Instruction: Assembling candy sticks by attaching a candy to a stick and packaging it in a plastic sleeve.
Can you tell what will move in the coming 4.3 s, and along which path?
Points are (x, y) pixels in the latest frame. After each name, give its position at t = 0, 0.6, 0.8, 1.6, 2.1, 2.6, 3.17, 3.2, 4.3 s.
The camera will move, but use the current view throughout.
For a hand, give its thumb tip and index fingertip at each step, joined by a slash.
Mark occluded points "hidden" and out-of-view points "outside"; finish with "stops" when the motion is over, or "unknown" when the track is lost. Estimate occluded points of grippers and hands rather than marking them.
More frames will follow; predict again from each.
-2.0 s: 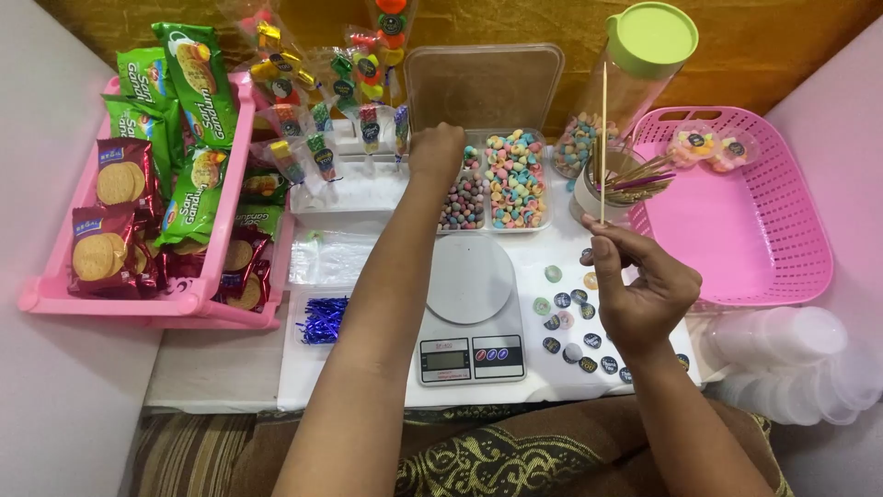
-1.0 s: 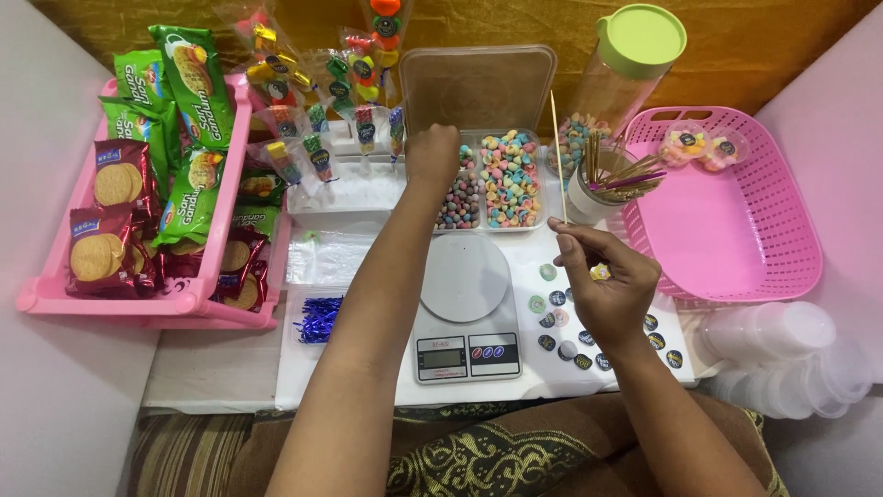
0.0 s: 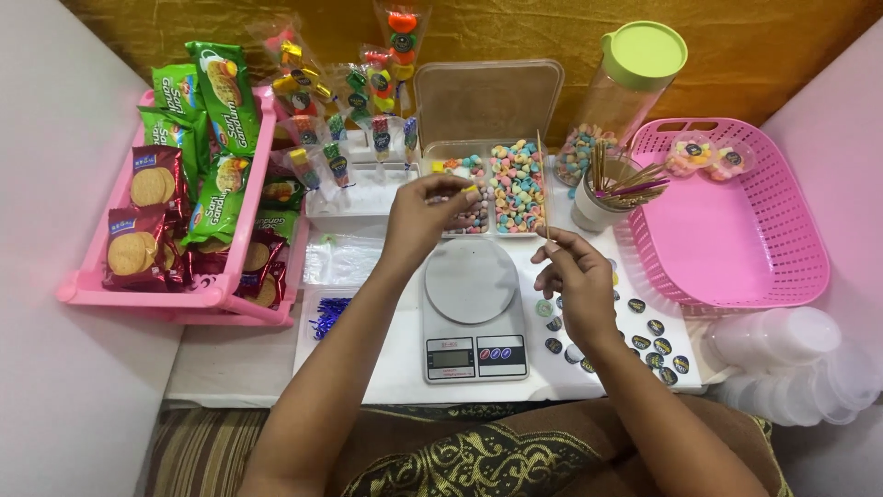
wooden skewer: (544, 193) (492, 230) (476, 238) (476, 243) (483, 241) (495, 240) (504, 235) (506, 235) (515, 220)
yellow block candy: (469, 191) (448, 187) (449, 188) (461, 201) (476, 220) (492, 235) (506, 239) (507, 239) (515, 224)
left hand: (478, 194)/(469, 184) (447, 195)/(444, 177) (447, 195)/(444, 180) (463, 204)/(457, 190) (484, 228)/(468, 189) (497, 247)/(483, 210) (463, 221)/(464, 206) (456, 217)/(458, 201) (443, 158)/(450, 159)
right hand: (551, 246)/(540, 229) (502, 278)/(489, 269) (494, 292)/(478, 279) (496, 294)/(481, 280) (501, 285)/(487, 274) (506, 282)/(493, 270) (511, 269)/(502, 267) (513, 268)/(503, 266) (521, 255)/(513, 252)

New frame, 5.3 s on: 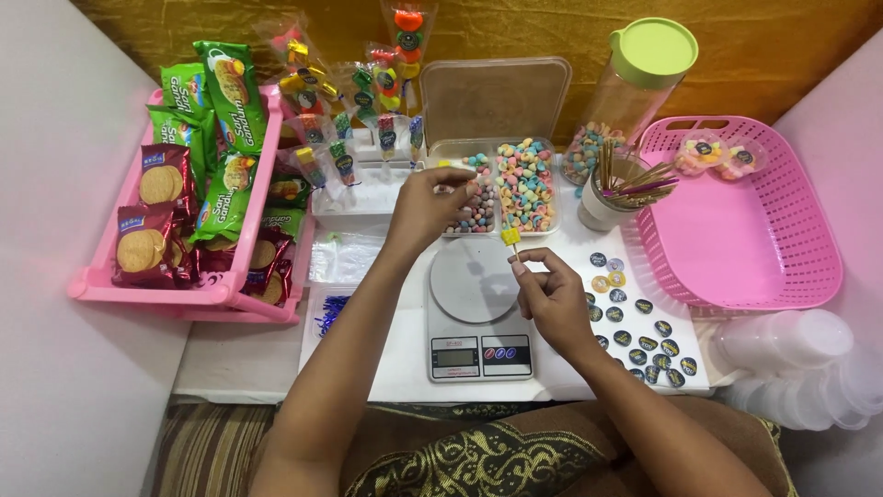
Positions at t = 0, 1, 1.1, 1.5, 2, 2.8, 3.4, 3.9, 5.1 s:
wooden skewer: (510, 232) (485, 246) (485, 245) (490, 242) (492, 241) (508, 241) (517, 230) (528, 224) (530, 220)
yellow block candy: (510, 236) (490, 259) (491, 258) (495, 254) (496, 253) (511, 246) (519, 238) (529, 232) (531, 227)
orange block candy: (476, 181) (467, 204) (469, 206) (482, 210) (487, 213) (507, 231) (517, 223) (528, 217) (528, 212)
left hand: (476, 191)/(476, 178) (471, 209)/(466, 192) (473, 211)/(469, 193) (485, 224)/(480, 197) (480, 217)/(485, 204) (470, 216)/(479, 194) (448, 184)/(445, 156) (452, 151)/(457, 154) (453, 156)/(458, 163)
right hand: (518, 268)/(509, 262) (500, 289)/(491, 284) (501, 287)/(491, 284) (503, 285)/(493, 280) (506, 284)/(495, 279) (516, 278)/(505, 273) (525, 269)/(514, 265) (535, 263)/(524, 258) (539, 258)/(528, 253)

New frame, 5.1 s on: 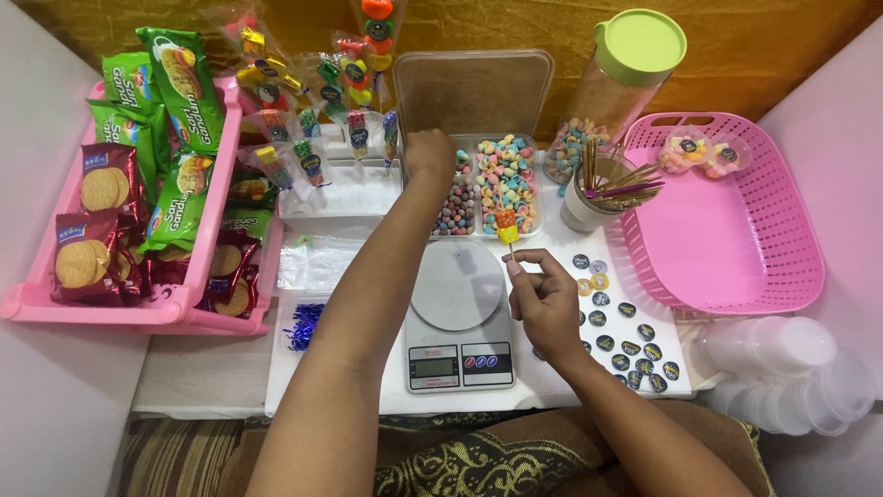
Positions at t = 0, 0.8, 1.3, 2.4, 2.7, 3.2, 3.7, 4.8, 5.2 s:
wooden skewer: (506, 226) (496, 235) (471, 256) (466, 257) (470, 256) (468, 257) (474, 253) (529, 215) (528, 215)
yellow block candy: (508, 233) (499, 244) (476, 264) (471, 267) (473, 265) (470, 267) (478, 263) (532, 225) (529, 225)
orange block candy: (505, 218) (494, 228) (470, 250) (465, 253) (467, 250) (466, 253) (473, 249) (529, 211) (526, 210)
yellow block candy: hidden (473, 195) (450, 209) (447, 212) (456, 219) (461, 238) (468, 234) (527, 196) (526, 194)
left hand: (430, 153)/(435, 161) (467, 195)/(476, 180) (445, 207)/(446, 197) (443, 208)/(442, 199) (455, 217)/(453, 207) (462, 240)/(458, 237) (456, 233)/(463, 221) (440, 146)/(449, 148) (432, 154)/(437, 153)
right hand: (516, 266)/(505, 260) (505, 275)/(495, 272) (485, 297)/(476, 291) (481, 299)/(471, 294) (482, 296)/(472, 292) (482, 298)/(472, 292) (487, 293)/(477, 287) (534, 256)/(523, 253) (533, 256)/(523, 251)

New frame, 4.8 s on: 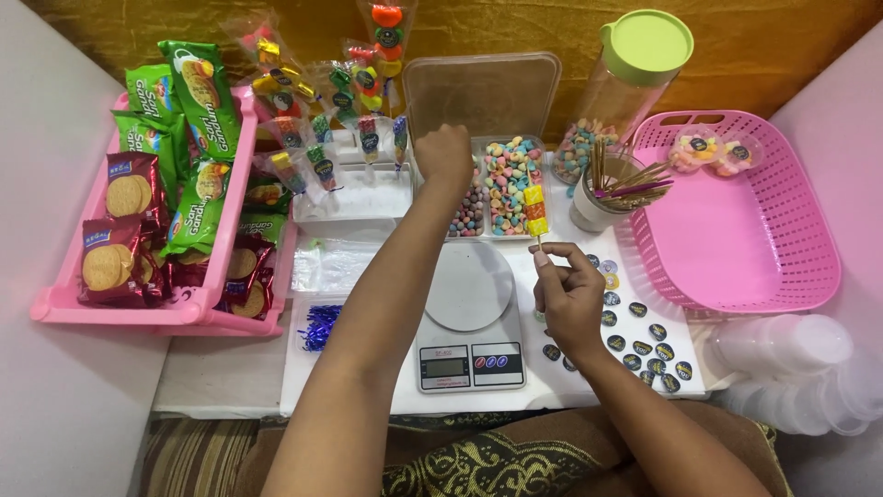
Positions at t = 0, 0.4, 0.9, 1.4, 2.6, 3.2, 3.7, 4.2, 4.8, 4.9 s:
wooden skewer: (535, 215) (534, 216) (530, 218) (527, 221) (520, 224) (502, 238) (489, 249) (491, 247) (485, 253) (486, 253)
yellow block candy: (538, 225) (535, 225) (533, 228) (528, 232) (523, 234) (505, 248) (494, 259) (494, 256) (488, 262) (489, 262)
orange block candy: (535, 211) (533, 210) (529, 213) (526, 217) (519, 219) (501, 232) (488, 243) (489, 242) (484, 247) (485, 247)
yellow block candy: (533, 196) (531, 195) (526, 198) (522, 201) (516, 203) (497, 218) (483, 228) (485, 227) (479, 234) (480, 233)
blue block candy: hidden hidden hidden hidden (470, 188) (458, 187) (471, 198) (479, 209) (475, 218) (476, 218)
left hand: (447, 149)/(456, 151) (439, 157)/(444, 156) (443, 159)/(449, 159) (447, 158)/(448, 158) (461, 191)/(474, 175) (453, 195)/(452, 182) (471, 201)/(467, 189) (480, 212)/(476, 199) (461, 233)/(469, 205) (453, 224)/(459, 190)
right hand: (541, 256)/(530, 253) (540, 256)/(529, 251) (538, 258)/(525, 255) (535, 261)/(524, 256) (529, 264)/(518, 260) (515, 279)/(503, 273) (503, 289)/(492, 283) (503, 287)/(492, 282) (498, 291)/(486, 287) (497, 291)/(485, 286)

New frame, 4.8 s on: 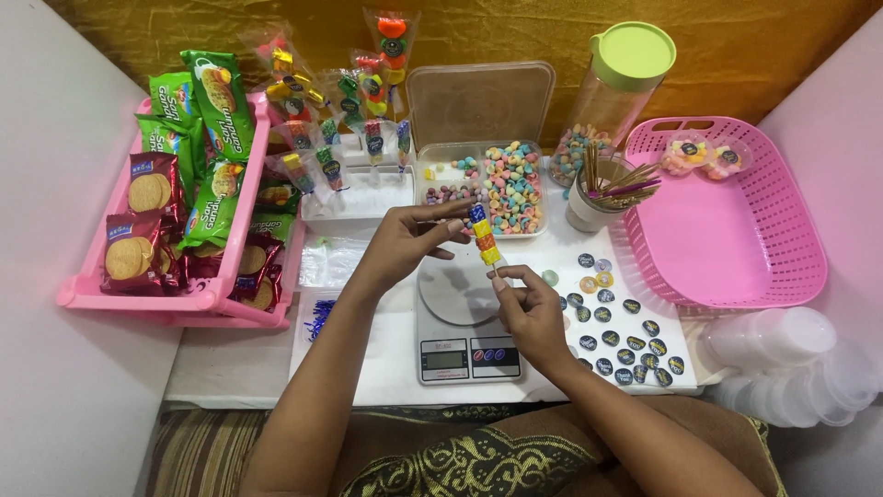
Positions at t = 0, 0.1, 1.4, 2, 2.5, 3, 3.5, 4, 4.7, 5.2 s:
wooden skewer: (487, 247) (488, 247) (491, 248) (494, 244) (501, 233) (511, 227) (497, 236) (473, 261) (512, 232) (500, 241)
yellow block candy: (490, 255) (491, 256) (494, 256) (495, 249) (503, 241) (513, 232) (499, 241) (474, 265) (513, 238) (502, 247)
orange block candy: (486, 242) (487, 242) (490, 242) (491, 235) (499, 227) (510, 219) (494, 228) (469, 254) (510, 226) (498, 233)
yellow block candy: (481, 229) (482, 228) (485, 229) (487, 222) (496, 213) (508, 204) (491, 214) (463, 242) (508, 212) (495, 219)
blue block candy: (477, 214) (478, 214) (480, 212) (483, 207) (493, 197) (503, 188) (486, 200) (454, 228) (505, 197) (492, 203)
clear plastic sleeve: hidden hidden hidden hidden hidden (349, 259) (351, 252) (452, 269) (469, 247) (464, 224)
left hand: (464, 225)/(472, 199) (456, 217)/(463, 186) (497, 269)/(478, 193) (494, 273)/(474, 189) (349, 269)/(355, 264) (344, 258)/(349, 255) (341, 249)/(345, 241) (443, 272)/(443, 262) (485, 276)/(482, 286) (495, 256)/(501, 241)
right hand: (499, 283)/(488, 280) (498, 283)/(487, 279) (501, 286)/(490, 277) (502, 283)/(491, 276) (512, 273)/(499, 267) (521, 266)/(510, 261) (506, 270)/(497, 268) (485, 286)/(474, 281) (520, 264)/(512, 258) (509, 273)/(501, 265)

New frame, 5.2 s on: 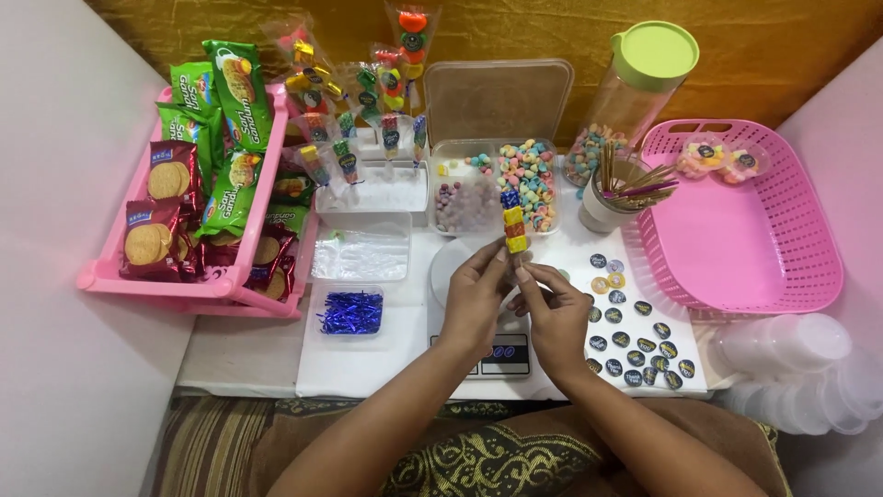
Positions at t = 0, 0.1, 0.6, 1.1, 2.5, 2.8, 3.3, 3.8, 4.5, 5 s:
wooden skewer: (516, 239) (509, 242) (497, 249) (484, 258) (498, 246) (498, 246) (499, 249) (499, 247) (493, 253) (492, 254)
yellow block candy: (517, 244) (510, 247) (499, 255) (486, 262) (499, 250) (500, 248) (495, 239) (496, 232) (487, 240) (487, 241)
orange block candy: (515, 231) (506, 233) (494, 241) (480, 250) (493, 236) (496, 235) (490, 225) (492, 218) (482, 227) (482, 227)
yellow block candy: (512, 217) (503, 219) (492, 228) (474, 237) (489, 224) (490, 223) (486, 213) (488, 205) (477, 213) (478, 212)
blue block candy: (509, 200) (499, 204) (486, 212) (467, 223) (484, 210) (486, 208) (481, 198) (484, 190) (472, 197) (474, 196)
clear plastic sleeve: (480, 221) (472, 215) (475, 205) (423, 187) (477, 210) (483, 215) (484, 211) (484, 209) (477, 216) (478, 216)
left hand: (511, 253)/(517, 238) (498, 247)/(503, 231) (499, 250)/(496, 233) (439, 214)/(436, 206) (492, 245)/(488, 227) (506, 258)/(498, 234) (504, 256)/(497, 234) (498, 256)/(499, 225) (499, 252)/(496, 232) (498, 252)/(492, 232)
right hand: (524, 271)/(516, 263) (518, 277)/(510, 268) (506, 283)/(499, 275) (496, 289)/(491, 279) (508, 280)/(501, 271) (509, 278)/(503, 272) (510, 282)/(491, 294) (511, 283)/(488, 299) (505, 288)/(482, 303) (501, 288)/(479, 303)

